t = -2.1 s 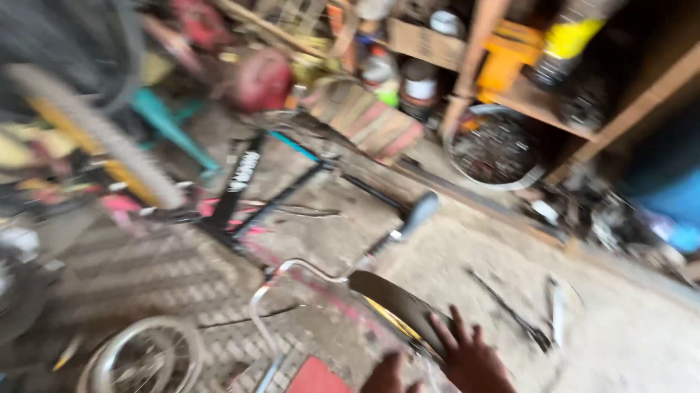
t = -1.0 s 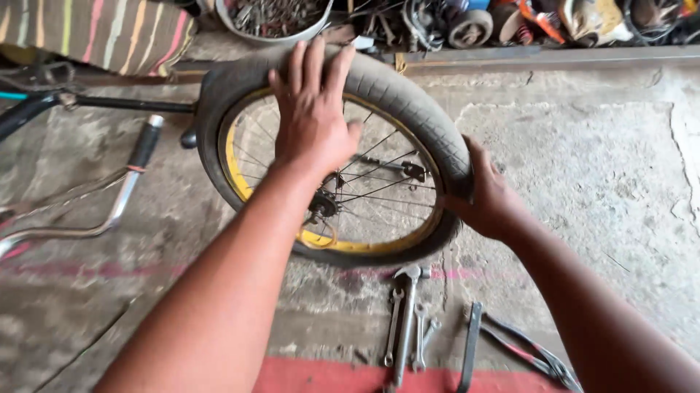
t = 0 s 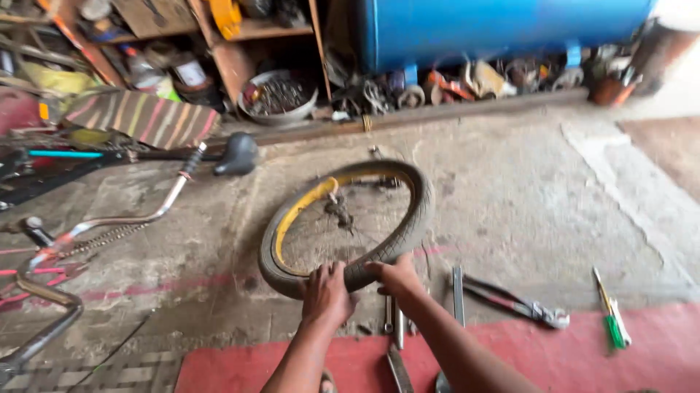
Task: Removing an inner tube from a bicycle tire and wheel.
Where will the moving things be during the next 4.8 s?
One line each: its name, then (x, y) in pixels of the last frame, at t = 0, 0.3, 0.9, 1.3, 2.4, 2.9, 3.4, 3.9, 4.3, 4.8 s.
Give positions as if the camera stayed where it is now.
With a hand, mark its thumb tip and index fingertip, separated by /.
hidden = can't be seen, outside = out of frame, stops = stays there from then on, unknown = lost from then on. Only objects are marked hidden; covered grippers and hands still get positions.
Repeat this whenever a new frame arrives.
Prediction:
bicycle wheel with yellow rim and tire: (346, 227) (331, 227) (341, 223) stops
black long-handled tool with round plate: (458, 311) (458, 311) (441, 325) (488, 249) (531, 239) stops
metal hammer and thin wrenches: (398, 322) (398, 322) (398, 322) (398, 322) (443, 257) (501, 262) stops
wire brush: (399, 371) (399, 371) (399, 371) (399, 371) (379, 353) (381, 356) (388, 267) (460, 208) (454, 225) (443, 264)
large flat double-ended spanner: hidden hidden hidden hidden hidden hidden hidden hidden (461, 334) (502, 284)
left hand: (361, 295)/(345, 259) (350, 290)/(344, 272) (398, 343)/(381, 309) (388, 322)/(386, 290) (387, 368)/(361, 334) (389, 373)/(371, 337) (394, 278)/(389, 262) (444, 226)/(434, 196) (437, 245)/(426, 223) (434, 285)/(421, 266)
right hand: (369, 262)/(387, 260) (399, 290)/(408, 269) (439, 307)/(443, 277) (474, 246)/(472, 227) (428, 285)/(428, 262) (456, 283)/(465, 258) (426, 357)/(419, 328) unknown

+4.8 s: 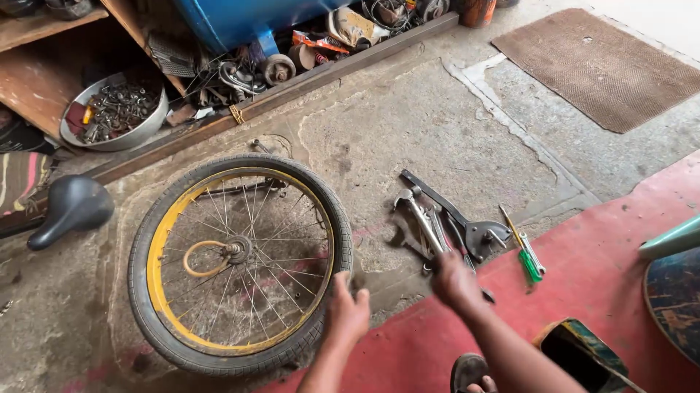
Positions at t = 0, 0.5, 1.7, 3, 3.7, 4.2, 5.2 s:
bicycle wheel with yellow rim and tire: (240, 263) (240, 263) (256, 262) (208, 298) (241, 307) (247, 300) (253, 273)
wire brush: (355, 284) hidden (418, 266) stops
large flat double-ended spanner: (437, 262) (451, 246) stops
left hand: (365, 291)/(348, 271) (396, 288)/(384, 272) (232, 330)/(233, 346) (117, 291)/(34, 223) (100, 288)/(78, 290) (97, 309)/(82, 297) (122, 266)/(90, 251)
right hand: (441, 270)/(441, 260) (400, 266)/(402, 252) (216, 269)/(206, 235) (91, 236)/(23, 184) (156, 203)/(163, 215) (172, 290)/(172, 285) (156, 269)/(155, 266)

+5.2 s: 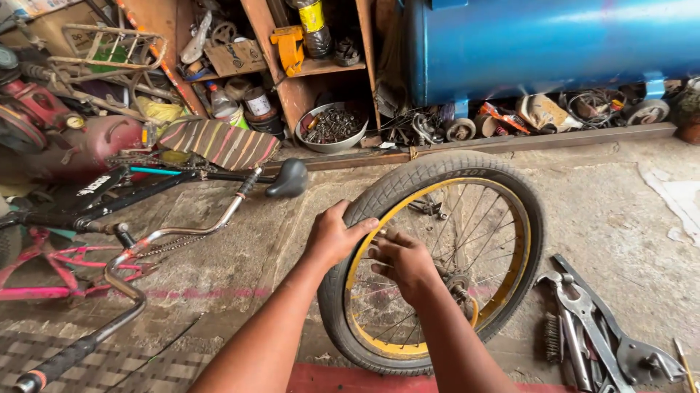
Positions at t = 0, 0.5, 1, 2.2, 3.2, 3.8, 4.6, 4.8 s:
left hand: (378, 222)/(356, 210) (381, 223)/(361, 213) (380, 223)/(362, 213) (382, 224)/(362, 215) (360, 222)/(350, 209) (363, 229)/(347, 211) stops

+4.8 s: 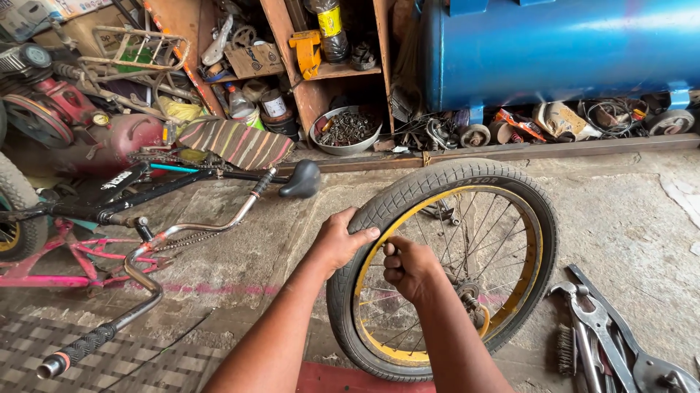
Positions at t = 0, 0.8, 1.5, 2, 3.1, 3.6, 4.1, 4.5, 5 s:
small metal valve tool: (387, 246) (387, 247) (384, 250) (385, 252) (384, 251) (385, 251) (388, 247) (393, 245) (432, 223)
left hand: (378, 231)/(358, 210) (378, 232)/(353, 208) (375, 233)/(353, 209) (376, 234)/(350, 209) (376, 236)/(349, 209) (378, 237)/(352, 209) (381, 237)/(355, 207) (384, 237)/(360, 208) (382, 228)/(366, 194)
right hand: (394, 236)/(391, 243) (393, 234)/(381, 245) (390, 237)/(381, 244) (389, 239)/(382, 246) (390, 243)/(384, 245) (392, 242)/(388, 243) (392, 240)/(389, 239) (399, 237)/(393, 240) (435, 220)/(429, 221)

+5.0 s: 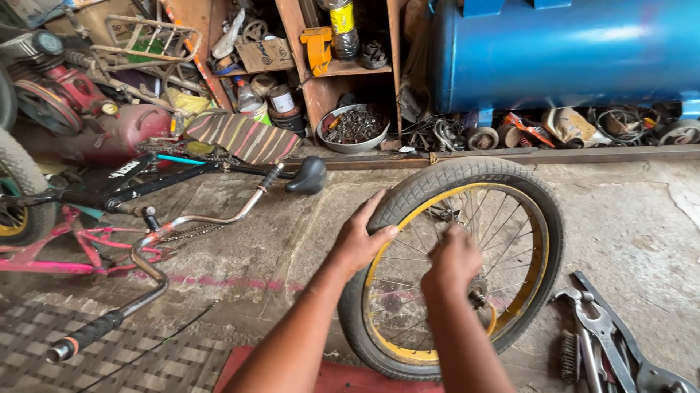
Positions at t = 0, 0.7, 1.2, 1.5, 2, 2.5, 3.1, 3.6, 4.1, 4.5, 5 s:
bicycle wheel with yellow rim and tire: (452, 269) (479, 281) (479, 281) (479, 281) (479, 281) (479, 281) (479, 281) (479, 281) (483, 286) (457, 272) (459, 279)
small metal valve tool: (446, 227) (371, 226) (374, 211) (367, 184) (391, 186) (404, 192) (413, 187) (423, 189) hidden hidden hidden
left hand: (396, 229)/(381, 195) (346, 224)/(377, 205) (360, 205)/(361, 195) (359, 173)/(360, 165) (382, 172)/(387, 165) (391, 182)/(398, 166) (386, 169)/(413, 160) (392, 175)/(416, 172) (468, 240)/(440, 190) (416, 235)/(398, 195) (426, 235)/(400, 204)
right hand: (449, 224)/(443, 225) (370, 228)/(360, 225) (398, 180)/(395, 175) (412, 166)/(411, 171) (397, 186)/(403, 170) (405, 190)/(403, 177) (413, 190)/(415, 185) (425, 189)/(428, 187) (562, 166)/(560, 164) (629, 175)/(626, 166) outside

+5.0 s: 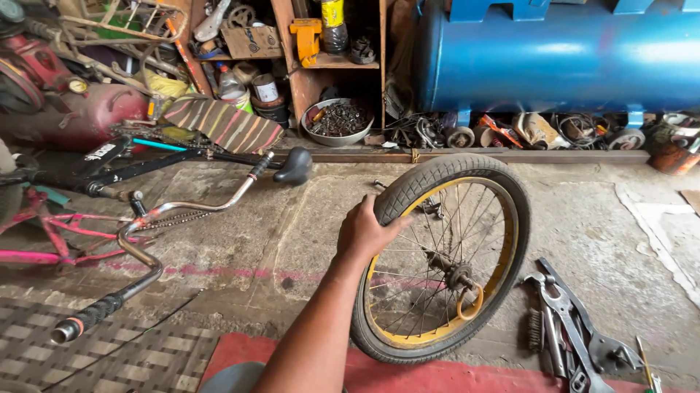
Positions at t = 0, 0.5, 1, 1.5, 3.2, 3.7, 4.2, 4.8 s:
bicycle wheel with yellow rim and tire: (440, 260) (439, 252) (444, 252) (425, 258) (377, 285) stops
left hand: (405, 222)/(379, 193) (412, 210)/(388, 191) (404, 207)/(383, 198) (417, 219)/(386, 190) (324, 306)/(291, 307) (375, 189)/(337, 141) (309, 191)/(245, 122) (307, 205)/(261, 156)
right hand: (661, 154)/(656, 138) (459, 196)/(463, 148) (459, 201)/(464, 185) (435, 215)/(440, 180) (428, 197)/(429, 166) (529, 106)/(562, 74) (538, 96)/(617, 18) (508, 177)/(545, 126)

